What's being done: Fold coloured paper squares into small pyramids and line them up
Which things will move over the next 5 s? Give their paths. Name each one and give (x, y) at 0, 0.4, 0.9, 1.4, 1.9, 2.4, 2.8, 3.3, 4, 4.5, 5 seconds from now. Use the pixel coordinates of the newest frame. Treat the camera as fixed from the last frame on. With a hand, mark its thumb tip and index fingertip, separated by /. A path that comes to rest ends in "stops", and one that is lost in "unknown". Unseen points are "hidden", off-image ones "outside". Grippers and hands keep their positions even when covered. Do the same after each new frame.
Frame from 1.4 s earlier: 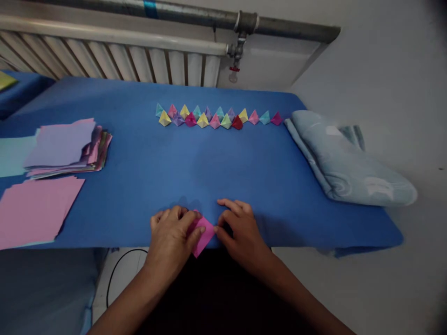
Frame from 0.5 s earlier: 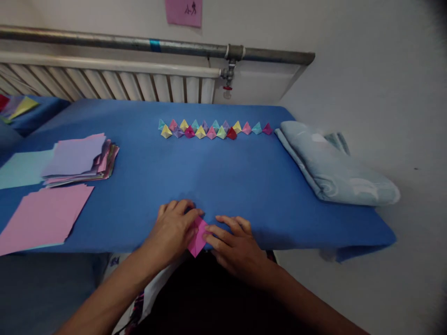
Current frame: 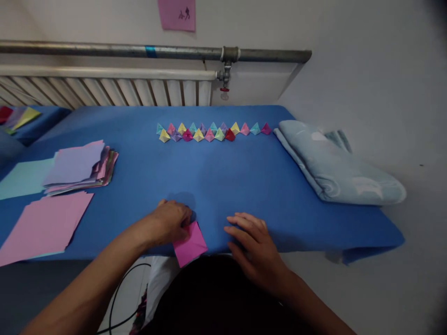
magenta folded paper square: (189, 244) (199, 214) (204, 214) (206, 237) (206, 238) (206, 229) stops
left hand: (183, 231)/(183, 228) (191, 209)/(182, 215) (198, 215)/(199, 217) (195, 233)/(202, 231) (191, 244)/(200, 238) (192, 236)/(195, 235) (193, 233)/(193, 236) (194, 231)/(190, 237) (195, 228)/(190, 234) (195, 240)/(212, 238) (198, 241)/(211, 237)
right hand: (234, 241)/(225, 231) (209, 231)/(206, 209) (211, 214)/(207, 210) (219, 240)/(210, 231) (220, 246)/(213, 239) (221, 234)/(217, 235) (222, 233)/(221, 237) (221, 232)/(222, 237) (221, 231)/(223, 237) (220, 231)/(222, 238) (216, 260)/(207, 246)

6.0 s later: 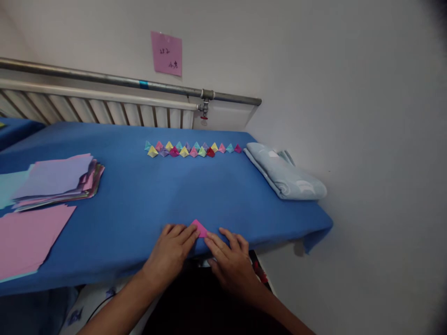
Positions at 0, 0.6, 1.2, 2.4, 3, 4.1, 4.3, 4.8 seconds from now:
left hand: (183, 241)/(201, 231) (185, 240)/(199, 230) (185, 241)/(203, 228) (183, 234)/(198, 226) (189, 233)/(191, 222) (189, 260)/(200, 240) (181, 260)/(195, 241) (195, 261)/(205, 240)
right hand: (213, 257)/(205, 239) (198, 260)/(195, 233) (201, 260)/(195, 235) (199, 255)/(192, 237) (207, 252)/(191, 236) (207, 254)/(194, 237) stops

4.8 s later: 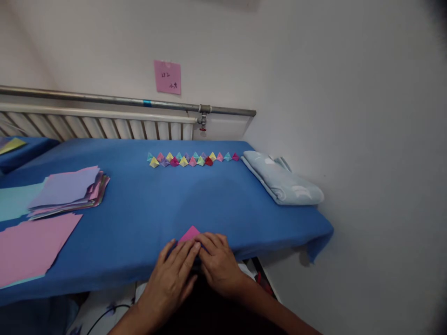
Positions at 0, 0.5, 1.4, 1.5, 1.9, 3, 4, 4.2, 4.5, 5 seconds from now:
magenta folded paper square: (191, 235) (190, 234) (196, 233) (196, 234) (199, 238) hidden (198, 235) (198, 232) (197, 227) (200, 215)
left hand: (190, 266)/(199, 244) (191, 262)/(188, 238) (193, 251)/(197, 231) stops
right hand: (201, 259)/(190, 244) (202, 260)/(188, 241) (201, 261)/(189, 244) (204, 262)/(189, 245) (220, 262)/(205, 243) (223, 256)/(211, 244) (223, 257)/(212, 244) (224, 256)/(212, 244) (221, 254)/(211, 243) (202, 221)/(201, 211)

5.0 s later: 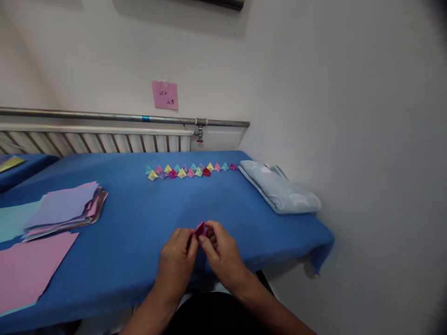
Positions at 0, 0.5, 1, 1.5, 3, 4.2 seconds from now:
magenta folded paper square: (200, 230) (191, 233) (194, 230) (197, 233) (195, 264) (192, 270)
left hand: (195, 235)/(199, 236) (188, 229)/(187, 236) (192, 233)/(193, 236) (193, 236)/(194, 229) (193, 254)/(197, 255) (190, 250)/(189, 260)
right hand: (202, 236)/(200, 226) (205, 238)/(206, 229) (198, 241)/(199, 231) (204, 233)/(197, 230) (198, 258)/(197, 265) (193, 257)/(193, 264)

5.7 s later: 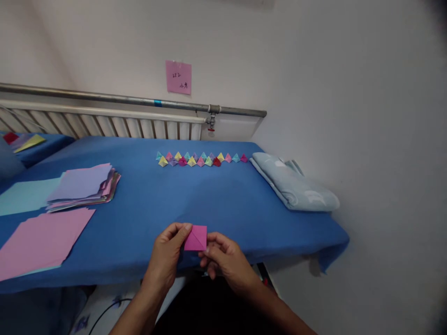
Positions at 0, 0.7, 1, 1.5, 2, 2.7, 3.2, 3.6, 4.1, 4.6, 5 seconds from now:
right hand: (203, 248)/(199, 242) (210, 242)/(209, 240) (208, 238)/(210, 242) (206, 238)/(206, 244) (206, 239)/(210, 244) (206, 239)/(211, 242) (205, 241)/(209, 235) (202, 241)/(205, 252) (201, 244)/(205, 253) (201, 248)/(201, 253) (200, 250)/(202, 257)

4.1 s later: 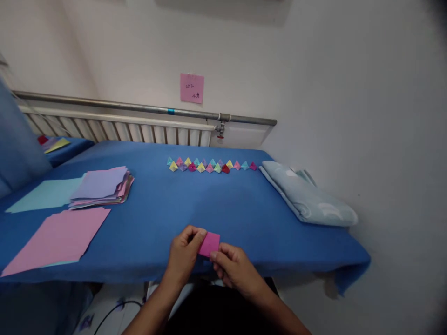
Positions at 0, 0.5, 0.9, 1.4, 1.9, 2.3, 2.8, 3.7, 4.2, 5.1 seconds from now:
magenta folded paper square: (209, 245) (211, 247) (212, 246) (213, 266) (215, 250) (216, 258) (218, 246) (214, 250) (213, 253) (212, 261)
left hand: (208, 230)/(206, 239) (209, 232)/(206, 243) (208, 233)/(206, 243) (214, 244)/(209, 254) (214, 250)/(212, 256) (215, 253)/(209, 263) (213, 254)/(207, 256) (211, 248)/(205, 258) (210, 249)/(208, 247) (214, 252)/(208, 256)
right hand: (210, 252)/(214, 262) (211, 256)/(210, 262) (209, 258)/(211, 265) (213, 252)/(212, 236) (216, 242)/(219, 231) (216, 244)/(217, 242) (221, 234)/(222, 235) (218, 240)/(220, 240) (217, 242)/(220, 241) (216, 249)/(219, 248)

